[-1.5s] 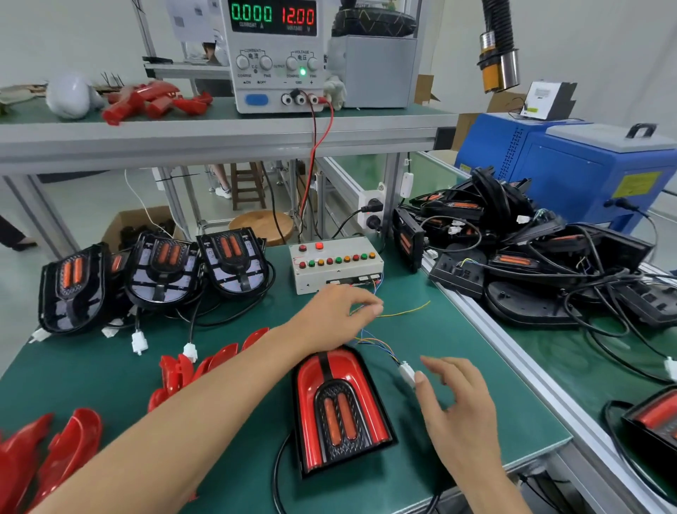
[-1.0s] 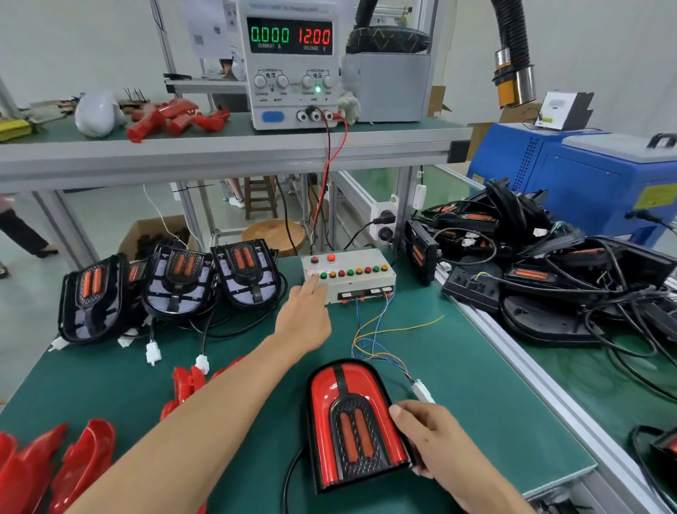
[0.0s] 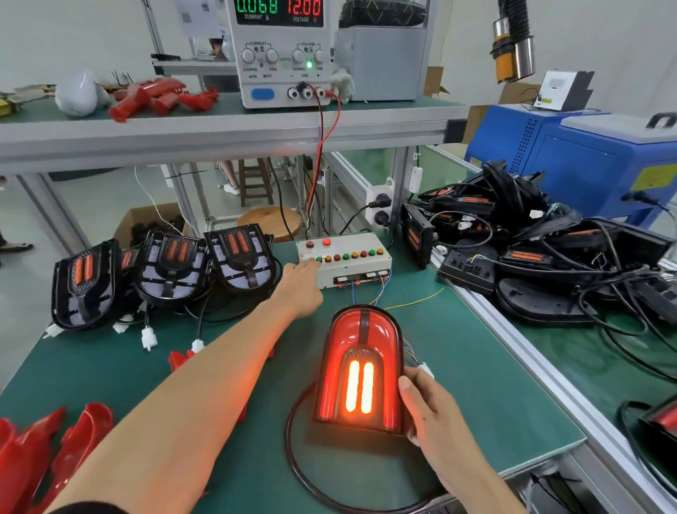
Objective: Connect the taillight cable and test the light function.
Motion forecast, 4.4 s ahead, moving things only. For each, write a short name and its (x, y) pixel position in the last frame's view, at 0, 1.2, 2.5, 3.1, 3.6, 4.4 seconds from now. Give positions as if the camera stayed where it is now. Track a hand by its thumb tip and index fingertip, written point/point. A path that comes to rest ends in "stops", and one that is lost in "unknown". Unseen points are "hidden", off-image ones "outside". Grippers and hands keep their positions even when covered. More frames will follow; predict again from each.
assembled red and black taillight: (360, 371) (362, 369) (364, 369) (364, 369) (355, 381) (348, 415)
left hand: (307, 290)/(313, 263) (311, 279)/(325, 256) (348, 273)/(372, 248) (350, 274)/(372, 245) (367, 282)/(378, 280) (400, 349)/(405, 349)
right hand: (398, 377)/(381, 377) (399, 379)/(383, 379) (403, 381)/(387, 378) (403, 373)/(386, 371) (396, 378)/(378, 384) (427, 378)/(444, 371)

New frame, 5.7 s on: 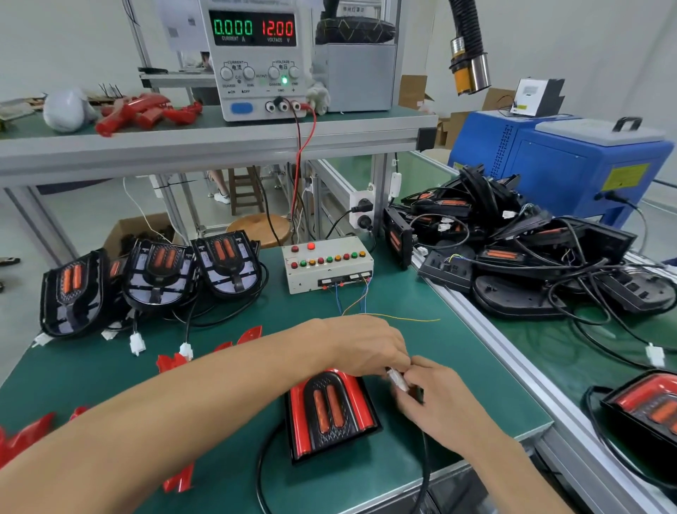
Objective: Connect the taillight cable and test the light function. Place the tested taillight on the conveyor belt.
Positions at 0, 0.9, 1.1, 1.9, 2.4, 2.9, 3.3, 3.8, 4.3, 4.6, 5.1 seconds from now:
assembled red and black taillight: (328, 408) (331, 398) (319, 395) (322, 388) (336, 399) (339, 380) (379, 356) (523, 362) outside outside outside
white test connector with colored wires: (395, 376) hidden hidden (391, 357) stops
left hand: (384, 369)/(388, 364) (291, 362)/(289, 385) (280, 385)/(276, 406) (285, 404)/(281, 427) (295, 401)/(318, 414) (301, 390)/(320, 383) (349, 361)/(367, 360) (510, 344)/(514, 333) outside outside (662, 354)/(657, 388)
right hand: (397, 392)/(415, 404) (392, 354)/(370, 347) (334, 363)/(347, 379) (389, 438)/(353, 422) (376, 461)/(330, 450) (386, 446)/(381, 421) (464, 388)/(432, 395) (587, 392)/(568, 382) outside outside outside

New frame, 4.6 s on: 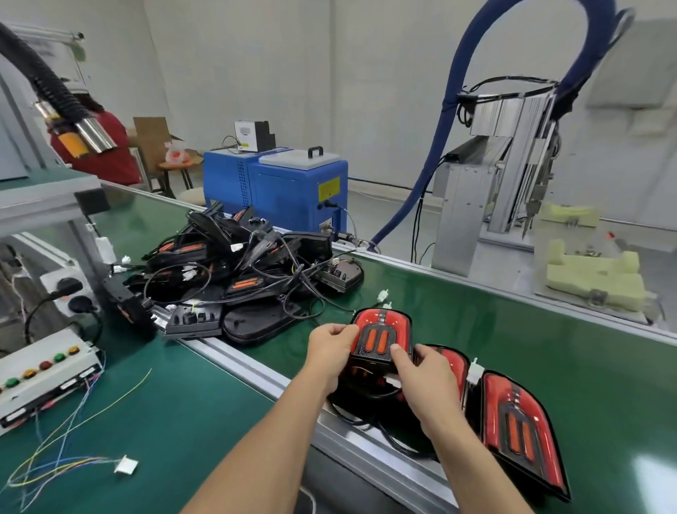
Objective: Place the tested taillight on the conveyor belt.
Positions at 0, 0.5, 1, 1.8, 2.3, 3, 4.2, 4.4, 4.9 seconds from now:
assembled red and black taillight: (379, 339) (371, 340) (363, 338) (347, 339) (337, 346) (329, 355) hidden hidden hidden
left hand: (358, 330)/(359, 335) (343, 324)/(350, 349) (332, 332)/(344, 336) (321, 332)/(334, 351) (316, 351)/(329, 346) (305, 353)/(317, 350) outside outside outside
right hand: (393, 340)/(409, 343) (381, 343)/(417, 325) (361, 350)/(386, 321) (354, 358)/(383, 327) (336, 367)/(362, 319) (327, 367)/(337, 317) outside outside outside

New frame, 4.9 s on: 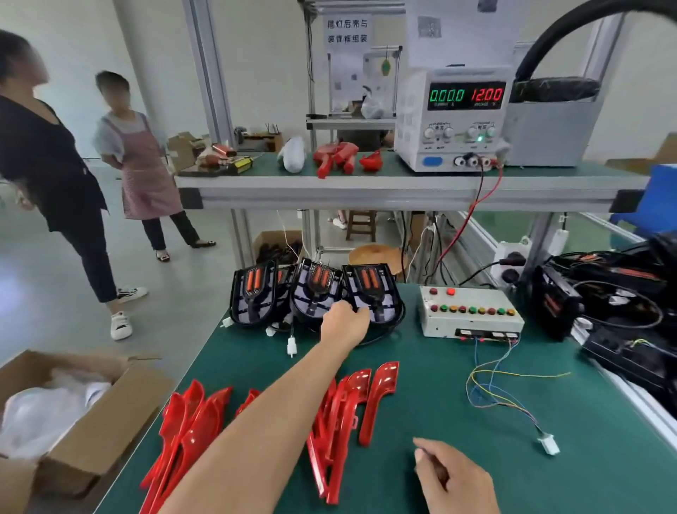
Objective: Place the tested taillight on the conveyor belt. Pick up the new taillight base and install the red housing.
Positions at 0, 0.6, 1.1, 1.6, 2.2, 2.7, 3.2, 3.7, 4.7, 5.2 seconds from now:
black taillight base with white LED board: (373, 294) (373, 294) (373, 292) (381, 292) (415, 272) (502, 488) (461, 484) (458, 485) (474, 500) (478, 499)
curved red housing piece: (377, 400) (377, 400) (377, 400) (377, 400) (377, 400) (377, 400) (377, 400) (371, 412) (430, 407) (449, 447)
left hand: (361, 307)/(357, 324) (355, 313)/(352, 309) (356, 313)/(348, 303) (351, 294)/(348, 292) (372, 268)/(374, 273) (470, 430)/(461, 426) (389, 377)/(388, 387) (414, 383)/(388, 356) (409, 401)/(402, 381) (413, 438)/(414, 430)
right hand: (412, 463)/(404, 453) (412, 467)/(410, 455) (407, 475)/(401, 448) (410, 467)/(406, 460) (475, 433)/(467, 419) (555, 464)/(518, 459) (509, 467)/(505, 485) (523, 474)/(524, 481) (475, 446)/(475, 445) (491, 451)/(487, 442)

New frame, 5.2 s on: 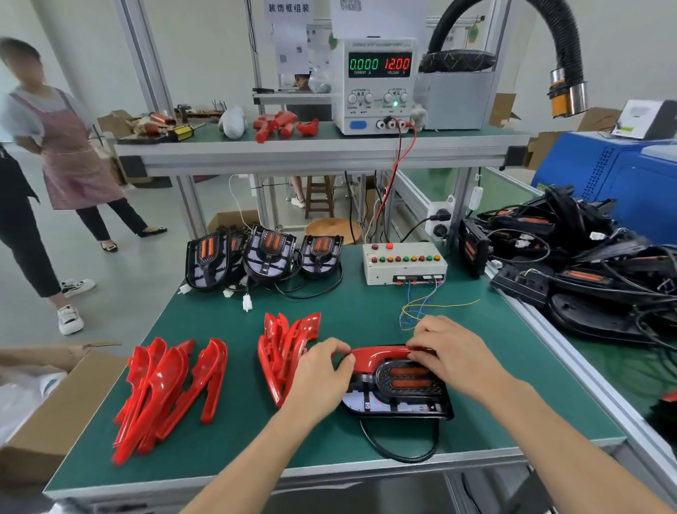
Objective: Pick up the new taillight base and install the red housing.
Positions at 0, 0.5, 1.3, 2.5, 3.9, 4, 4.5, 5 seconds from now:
curved red housing piece: (377, 355) (381, 357) (387, 357) (390, 345) (387, 345) stops
left hand: (349, 353)/(351, 348) (358, 363)/(356, 358) (361, 367)/(359, 357) (368, 336)/(373, 350) (369, 339)/(374, 339) (368, 340)/(375, 338) (367, 338)/(372, 340) (367, 331)/(371, 343)
right hand: (408, 353)/(406, 349) (419, 358)/(410, 349) (424, 348)/(417, 351) (424, 343)/(415, 335) (425, 343)/(409, 339) (424, 343)/(409, 339) (422, 339)/(415, 324) (410, 348)/(409, 339)

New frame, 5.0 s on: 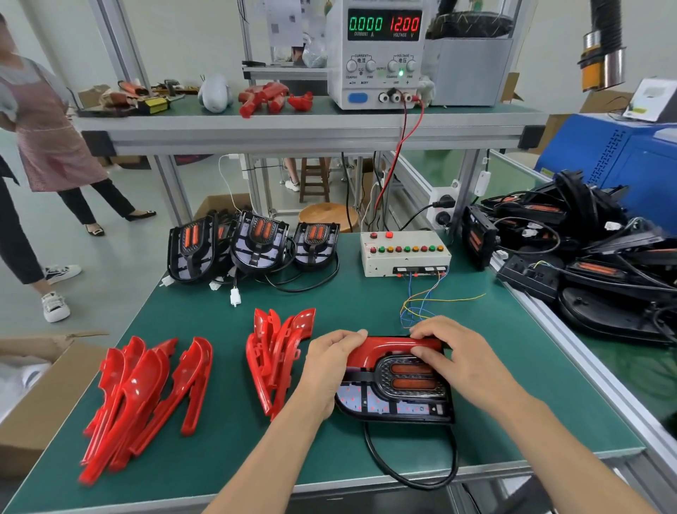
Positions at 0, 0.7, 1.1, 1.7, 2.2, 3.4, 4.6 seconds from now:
black taillight base with white LED board: (395, 380) (396, 380) (396, 380) (395, 380) (396, 373) (389, 364) (384, 357)
curved red housing piece: (387, 347) (389, 349) (391, 348) (390, 350) (391, 342) (402, 342) (409, 354)
left hand: (366, 332)/(370, 346) (367, 334)/(371, 340) (365, 338)/(370, 342) (366, 338)/(369, 339) (353, 325)/(359, 331) (369, 309)/(371, 305) (389, 328)/(372, 319)
right hand: (414, 351)/(412, 342) (413, 353)/(411, 343) (428, 340)/(426, 322) (427, 339)/(412, 334) (431, 334)/(414, 334) (371, 304)/(371, 312) (376, 297)/(372, 305)

